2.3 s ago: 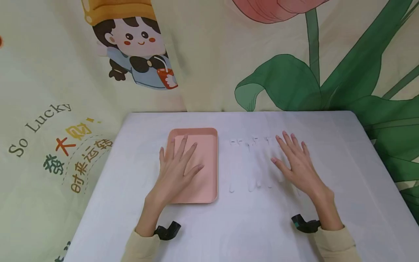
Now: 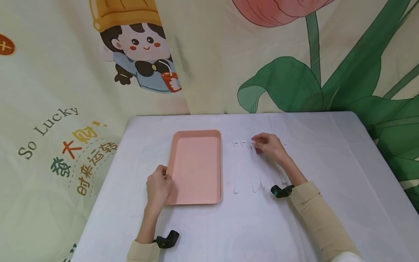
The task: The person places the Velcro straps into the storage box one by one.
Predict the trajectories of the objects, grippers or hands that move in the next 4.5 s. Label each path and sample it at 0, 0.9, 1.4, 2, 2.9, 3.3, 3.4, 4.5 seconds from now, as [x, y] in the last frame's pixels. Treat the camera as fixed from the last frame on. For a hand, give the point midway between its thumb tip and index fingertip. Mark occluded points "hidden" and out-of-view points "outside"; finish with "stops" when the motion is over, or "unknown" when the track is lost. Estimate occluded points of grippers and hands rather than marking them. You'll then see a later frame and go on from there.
white Velcro strap: [258, 167] [261, 166] [255, 167] [235, 166] [200, 163] [188, 161] [187, 161] [174, 170]
right hand: [241, 142] [246, 138] [241, 136] [222, 136] [191, 133] [180, 134] [179, 134] [165, 147]

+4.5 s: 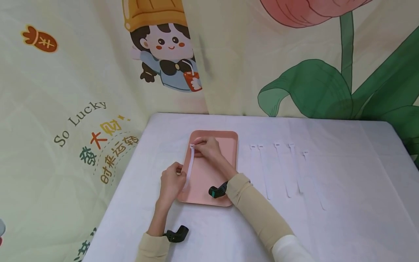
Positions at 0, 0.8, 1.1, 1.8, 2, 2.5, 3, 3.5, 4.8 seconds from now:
right hand: [184, 144] [196, 140] [205, 138] [249, 136] [262, 138] [289, 137] [295, 142] [297, 147] [298, 149]

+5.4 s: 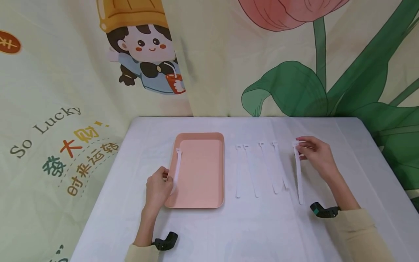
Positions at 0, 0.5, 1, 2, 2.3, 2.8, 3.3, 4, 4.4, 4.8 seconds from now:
white Velcro strap: [299, 173] [289, 176] [273, 179] [240, 177] [227, 172] [205, 165] [189, 167] [183, 170] stops
right hand: [284, 142] [275, 142] [260, 144] [228, 140] [218, 136] [197, 134] [182, 137] [177, 145] stops

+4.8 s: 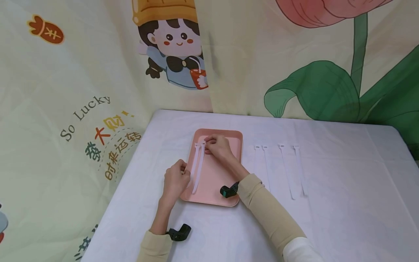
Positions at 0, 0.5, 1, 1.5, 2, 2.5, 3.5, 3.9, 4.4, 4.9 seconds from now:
white Velcro strap: [300, 171] [300, 171] [300, 171] [300, 171] [300, 171] [301, 169] [295, 170] [281, 167] [262, 166] [249, 166]
right hand: [195, 142] [201, 139] [225, 136] [274, 134] [286, 140] [289, 142] [285, 134] [271, 132] [254, 131] [241, 131]

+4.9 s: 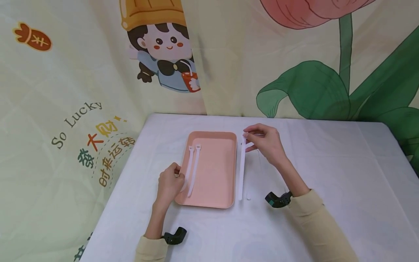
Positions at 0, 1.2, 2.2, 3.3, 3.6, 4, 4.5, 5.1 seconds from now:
white Velcro strap: [242, 167] [217, 167] [205, 165] stops
right hand: [234, 133] [207, 136] [195, 138] [196, 143] [199, 140] [221, 132] [240, 136] [240, 140]

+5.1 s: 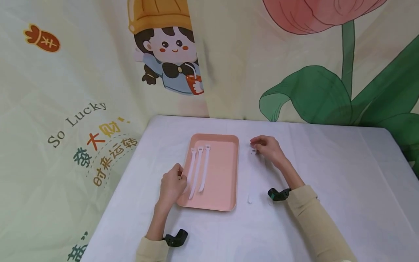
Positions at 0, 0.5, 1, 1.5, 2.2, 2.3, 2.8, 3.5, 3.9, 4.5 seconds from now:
white Velcro strap: [251, 176] [251, 175] [251, 176] [253, 171] [242, 168] [238, 169] [222, 171] [214, 171] [211, 174] [210, 174]
right hand: [242, 143] [242, 148] [239, 148] [241, 143] [234, 136] [231, 136] [213, 141] [206, 143] [203, 147] [203, 148]

